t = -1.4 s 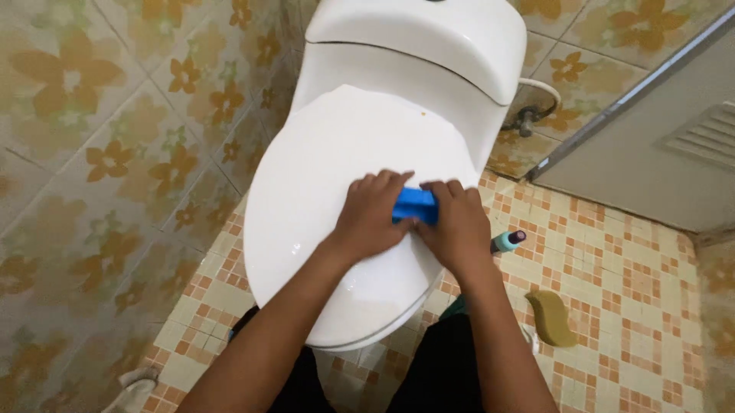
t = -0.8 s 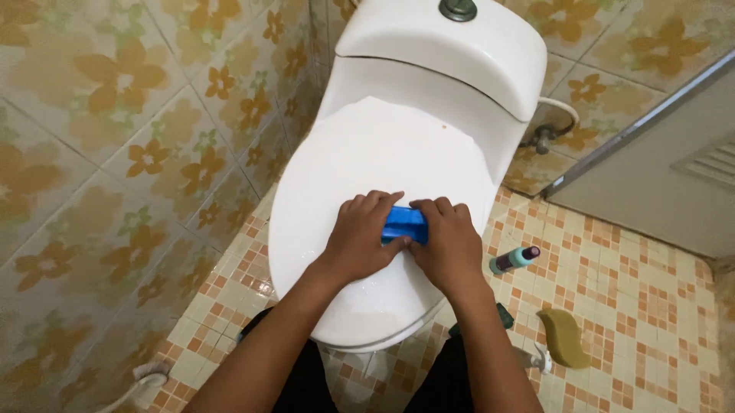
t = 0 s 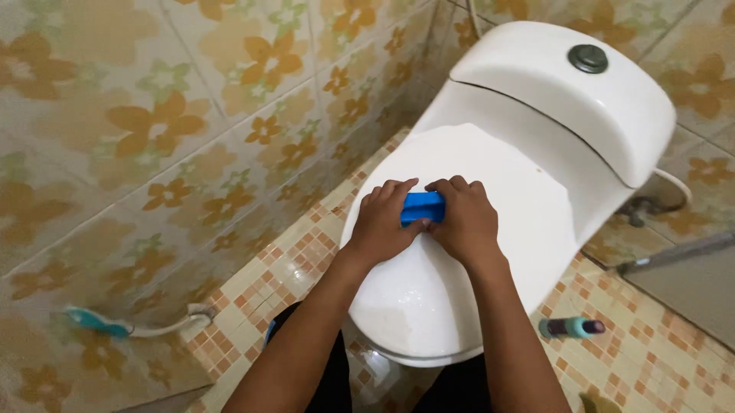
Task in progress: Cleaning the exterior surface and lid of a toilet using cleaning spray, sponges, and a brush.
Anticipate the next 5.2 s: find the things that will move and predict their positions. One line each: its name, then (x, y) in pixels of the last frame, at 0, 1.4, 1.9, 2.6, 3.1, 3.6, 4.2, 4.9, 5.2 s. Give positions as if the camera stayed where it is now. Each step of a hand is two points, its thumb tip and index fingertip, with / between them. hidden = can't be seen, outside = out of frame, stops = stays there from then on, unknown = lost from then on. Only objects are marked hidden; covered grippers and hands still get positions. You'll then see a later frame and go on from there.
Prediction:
blue scrub brush: (421, 208) (397, 251) (459, 257) (478, 285) (488, 256) (460, 286) (373, 253) (450, 285) (507, 306)
left hand: (423, 226)/(415, 183) (399, 272)/(391, 221) (453, 277)/(452, 227) (468, 307)/(473, 256) (478, 270)/(481, 225) (455, 303)/(459, 253) (380, 268)/(372, 224) (444, 303)/(450, 257) (489, 319)/(501, 275)
right hand: (428, 227)/(432, 191) (402, 271)/(405, 234) (453, 279)/(465, 245) (468, 307)/(480, 272) (477, 271)/(492, 242) (458, 306)/(468, 268) (384, 269)/(385, 234) (446, 305)/(457, 269) (489, 321)/(507, 292)

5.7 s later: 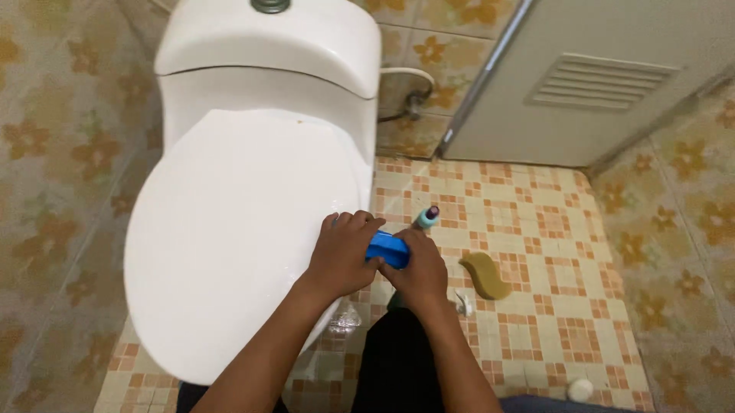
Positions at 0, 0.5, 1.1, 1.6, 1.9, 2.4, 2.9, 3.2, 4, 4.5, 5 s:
blue scrub brush: (387, 249) (426, 284) (395, 312) (374, 295) (363, 289) (376, 288) (366, 287) stops
yellow wavy sponge: (486, 275) (486, 275) (486, 275) (486, 275) (486, 275) (486, 275) (486, 275) (486, 275) (486, 275) (482, 266) (478, 260)
left hand: (381, 261)/(385, 221) (422, 296)/(421, 265) (400, 320)/(394, 292) (378, 316)/(371, 282) (369, 319)/(365, 282) (390, 310)/(383, 277) (434, 266)/(439, 234) (447, 266)/(441, 235) (444, 265)/(448, 233) (433, 255)/(443, 232) (449, 258)/(462, 242)
right hand: (378, 264)/(394, 240) (425, 298)/(439, 278) (404, 324)/(409, 304) (387, 303)/(389, 286) (382, 297)/(380, 273) (389, 305)/(395, 275) (436, 271)/(445, 240) (445, 264)/(457, 235) (469, 264)/(484, 236) (471, 254)/(483, 236) (474, 268)/(490, 251)

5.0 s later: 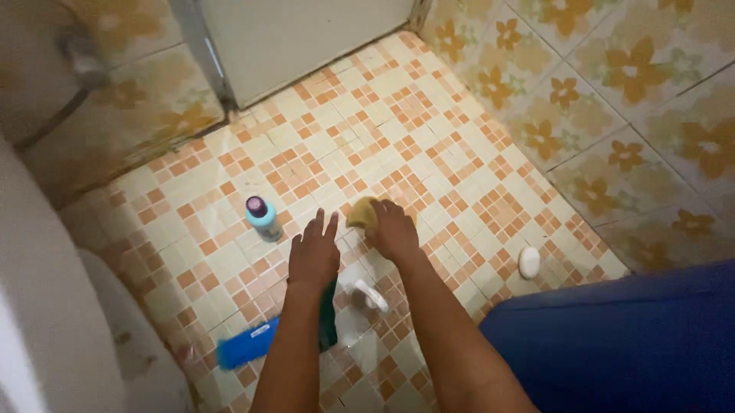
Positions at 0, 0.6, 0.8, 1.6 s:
yellow wavy sponge: (370, 215) (378, 220) (375, 223) (335, 226)
left hand: (330, 246)/(334, 214) (342, 242)/(347, 214) (341, 242)/(346, 213) (317, 246)/(312, 211)
right hand: (368, 233)/(374, 200) (380, 239)/(394, 204) (375, 244)/(389, 204) (343, 255)/(338, 212)

